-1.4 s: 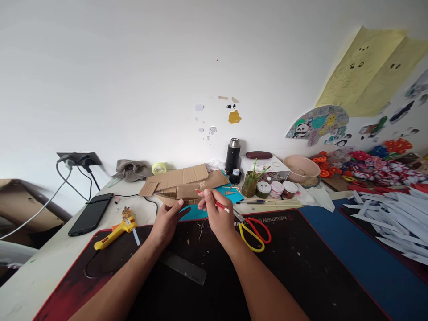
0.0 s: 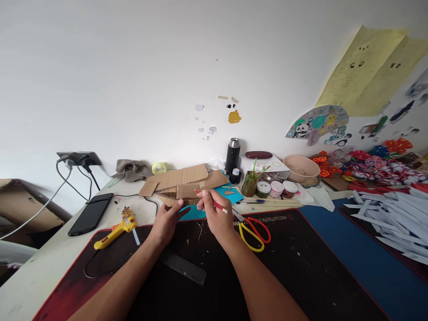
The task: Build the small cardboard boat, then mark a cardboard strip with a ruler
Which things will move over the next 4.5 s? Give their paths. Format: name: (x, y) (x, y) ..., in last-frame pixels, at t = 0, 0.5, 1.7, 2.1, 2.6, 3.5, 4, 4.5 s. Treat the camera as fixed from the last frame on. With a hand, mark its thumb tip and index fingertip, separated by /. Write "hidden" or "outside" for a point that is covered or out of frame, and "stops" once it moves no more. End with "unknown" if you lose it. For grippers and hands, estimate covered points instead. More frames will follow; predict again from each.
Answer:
red pencil: (213, 202) (213, 201) (213, 201) (214, 200) (218, 196) (221, 196) (217, 197) (213, 198)
left hand: (184, 199)/(183, 191) (184, 198)/(183, 191) (184, 198)/(183, 191) (183, 198)/(182, 193) (176, 194)/(176, 197) (171, 191)/(177, 190) (175, 193)/(182, 191) (177, 194)/(182, 194)
right hand: (204, 190)/(196, 198) (205, 189)/(196, 198) (205, 189)/(196, 198) (207, 188)/(198, 195) (212, 184)/(204, 188) (213, 183)/(206, 189) (207, 185)/(203, 191) (201, 190)/(200, 195)

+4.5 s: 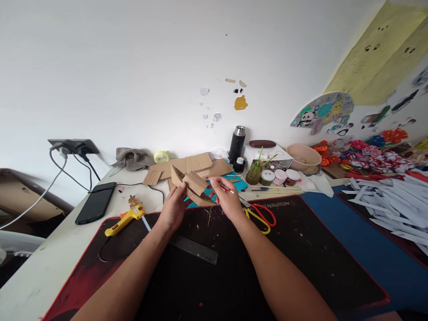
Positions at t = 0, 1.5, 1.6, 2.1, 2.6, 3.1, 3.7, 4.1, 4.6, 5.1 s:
red pencil: (222, 185) (219, 187) stops
left hand: (186, 182)/(190, 182) (187, 183)/(183, 181) (191, 184)/(186, 179) (196, 187)/(189, 176) (193, 185)/(186, 177) (193, 185)/(187, 181) (193, 185)/(187, 179) (193, 185)/(188, 180) (193, 185)/(187, 179) (190, 183)/(186, 180)
right hand: (211, 178)/(208, 183) (204, 184)/(205, 182) (205, 185)/(205, 182) (204, 186)/(204, 183) (204, 188)/(201, 184) (203, 188)/(201, 184) (205, 186)/(201, 184) (205, 186)/(201, 184) (205, 186)/(201, 185) (207, 183)/(203, 183)

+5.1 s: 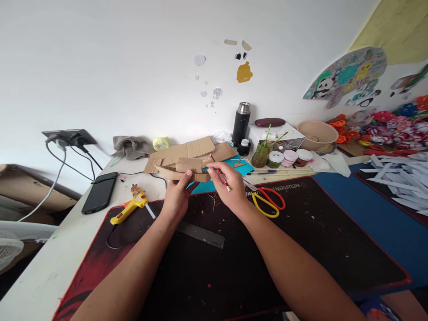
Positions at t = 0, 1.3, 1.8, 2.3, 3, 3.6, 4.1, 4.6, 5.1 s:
small cardboard boat: (186, 169) (200, 176) (202, 173) (186, 167) stops
red pencil: (220, 173) (230, 166) (230, 166) (232, 173) (213, 185) stops
left hand: (191, 169)/(187, 166) (200, 181)/(197, 165) (210, 186)/(206, 177) (188, 170)/(183, 161) (190, 171)/(191, 172) stops
right hand: (210, 168)/(206, 168) (214, 162)/(216, 162) (216, 159)/(217, 162) (224, 159)/(213, 170) (202, 178)/(194, 183) stops

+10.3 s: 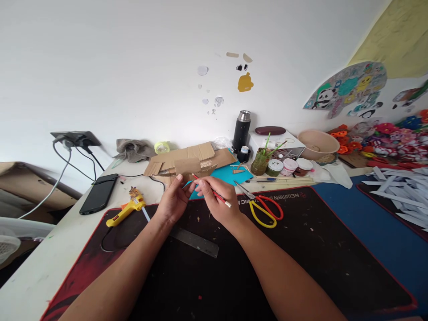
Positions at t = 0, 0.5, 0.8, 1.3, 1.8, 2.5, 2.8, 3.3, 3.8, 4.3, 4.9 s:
left hand: (183, 174)/(182, 175) (183, 173)/(182, 177) (183, 173)/(182, 174) (187, 176)/(186, 175) (187, 177)/(185, 172) (188, 177)/(187, 175) (187, 177)/(187, 174) (187, 176)/(188, 174) (188, 177)/(188, 176) stops

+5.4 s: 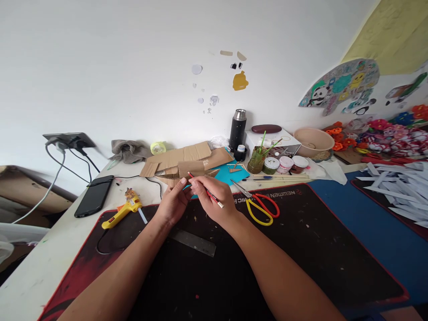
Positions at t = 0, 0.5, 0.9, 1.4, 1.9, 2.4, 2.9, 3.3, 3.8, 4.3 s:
left hand: (186, 178)/(187, 178) (186, 178)/(186, 178) (185, 178)/(185, 176) (181, 176)/(181, 172) stops
right hand: (194, 182)/(187, 186) (194, 182)/(187, 186) (195, 182)/(189, 185) (201, 176)/(194, 178) stops

